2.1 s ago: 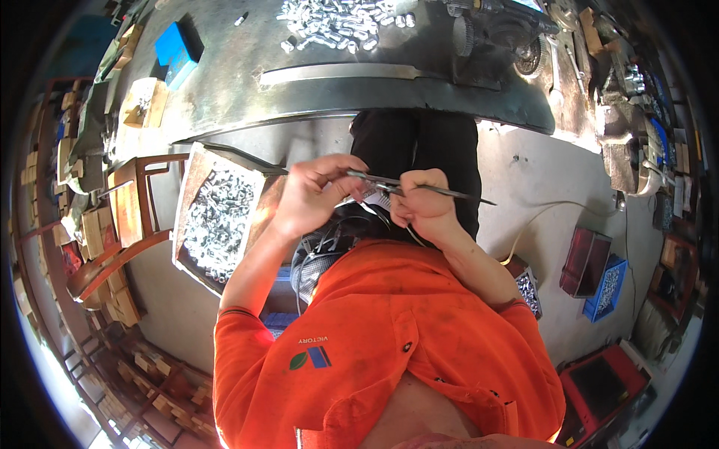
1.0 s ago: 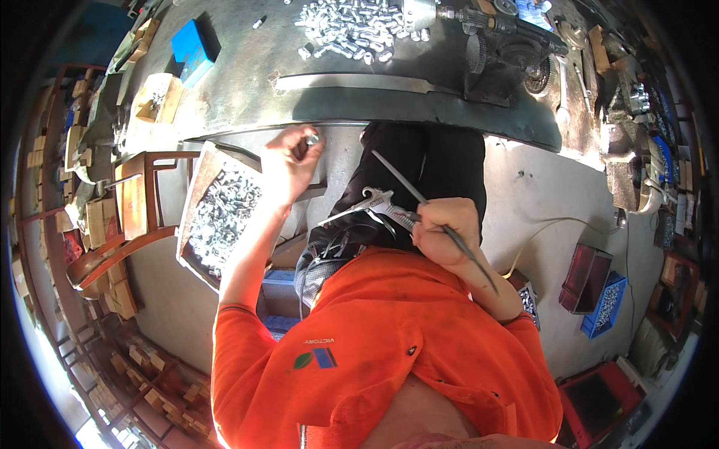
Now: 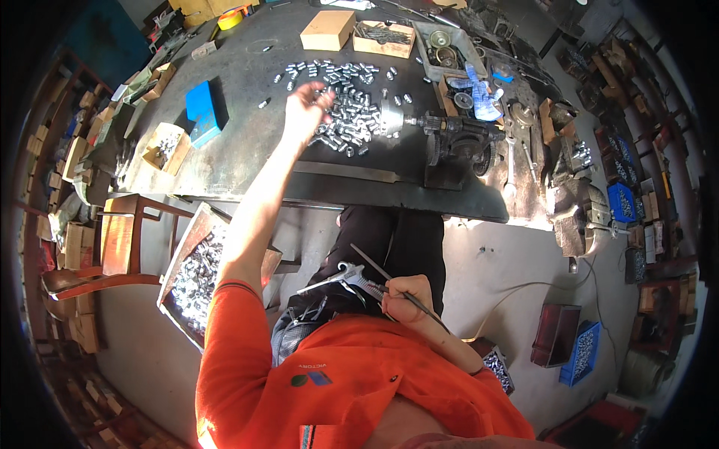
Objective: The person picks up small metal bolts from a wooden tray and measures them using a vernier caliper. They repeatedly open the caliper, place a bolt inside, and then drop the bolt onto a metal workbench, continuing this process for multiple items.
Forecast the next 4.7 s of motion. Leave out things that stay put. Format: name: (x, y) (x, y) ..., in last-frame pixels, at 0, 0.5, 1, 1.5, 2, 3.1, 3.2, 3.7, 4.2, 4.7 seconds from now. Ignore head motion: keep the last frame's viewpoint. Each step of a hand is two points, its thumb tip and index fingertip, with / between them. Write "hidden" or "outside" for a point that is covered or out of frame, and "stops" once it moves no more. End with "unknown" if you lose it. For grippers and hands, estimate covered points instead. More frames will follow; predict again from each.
thin round metal file: (402, 290) (396, 291) (398, 291) (399, 291) (396, 291) (378, 283) (384, 287) (404, 296) (375, 293) (403, 286)
black-handled plug gauge: (381, 288) (377, 293) (379, 292) (380, 291) (377, 292) (363, 283) (363, 282) (378, 293) (353, 286) (380, 282)
small silver bolt: hidden hidden hidden hidden hidden (351, 276) (351, 275) (331, 248) (344, 260) hidden
left hand: (331, 98)/(326, 93) (217, 235)/(215, 221) (230, 254)/(223, 242) (229, 247)/(222, 235) (225, 234)/(223, 231) (349, 278)/(353, 272) (351, 280)/(356, 270) (333, 256)/(333, 245) (341, 265)/(345, 252) (325, 124)/(321, 113)
right hand: (392, 293)/(405, 301) (384, 299)/(397, 301) (385, 295)/(395, 305) (387, 294)/(396, 305) (387, 294)/(396, 302) (372, 295)/(382, 295) (375, 295)/(384, 295) (390, 302)/(405, 304) (365, 301)/(379, 298) (395, 289)/(404, 298)

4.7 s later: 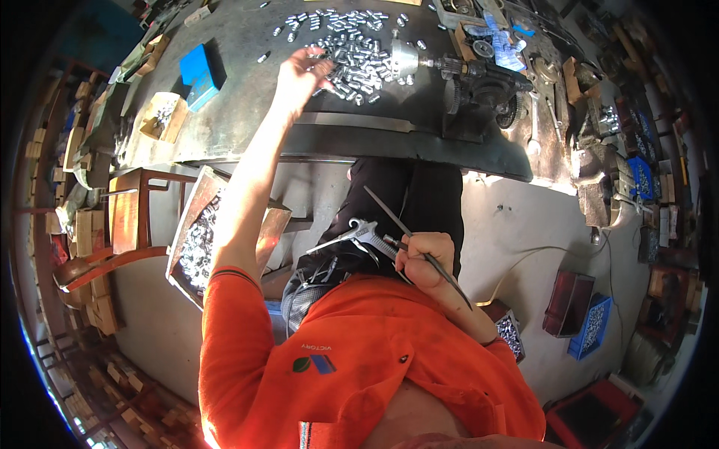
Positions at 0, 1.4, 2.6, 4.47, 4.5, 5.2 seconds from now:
thin round metal file: (420, 247) (407, 251) (403, 246) (425, 245) (425, 245) (420, 242)
black-handled plug gauge: (395, 242) (386, 249) (381, 240) (399, 239) stops
small silver bolt: hidden hidden (367, 234) (314, 66) (307, 67) hidden
left hand: (332, 71)/(328, 60) (223, 210)/(222, 209) (363, 238)/(369, 227) (325, 65)/(321, 45) (321, 69)/(317, 49) (245, 216)/(239, 206)
right hand: (411, 250)/(421, 260) (393, 257)/(405, 260) (393, 256)/(406, 256) (408, 253)/(420, 258) (410, 252)/(422, 259) (407, 246)/(419, 258)

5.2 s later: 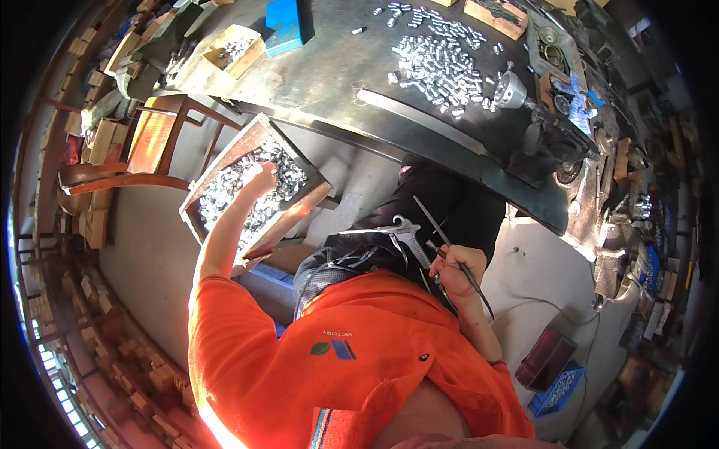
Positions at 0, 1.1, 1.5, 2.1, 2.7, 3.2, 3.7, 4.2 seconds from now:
thin round metal file: (457, 257) (441, 253) (447, 255) (448, 251) (462, 276) (438, 255) (468, 252) (452, 250)
black-handled plug gauge: (437, 250) (423, 245) (430, 245) (433, 240) (437, 269) (415, 243) (448, 241) (432, 243)
small silver bolt: hidden (415, 237) (422, 235) (424, 231) (400, 187) (407, 201) (429, 85) hidden
left hand: (274, 178)/(271, 167) (409, 241)/(421, 230) (421, 226)/(420, 231) (427, 224)/(419, 238) (398, 194)/(405, 183) (403, 207)/(414, 195) (426, 93)/(430, 81) (270, 137)/(271, 131)
right hand: (443, 258)/(452, 272) (428, 263)/(441, 266) (433, 263)/(450, 268) (436, 257)/(450, 261) (451, 278)/(465, 287) (426, 258)/(439, 263) (451, 254)/(462, 267) (436, 251)/(448, 265)

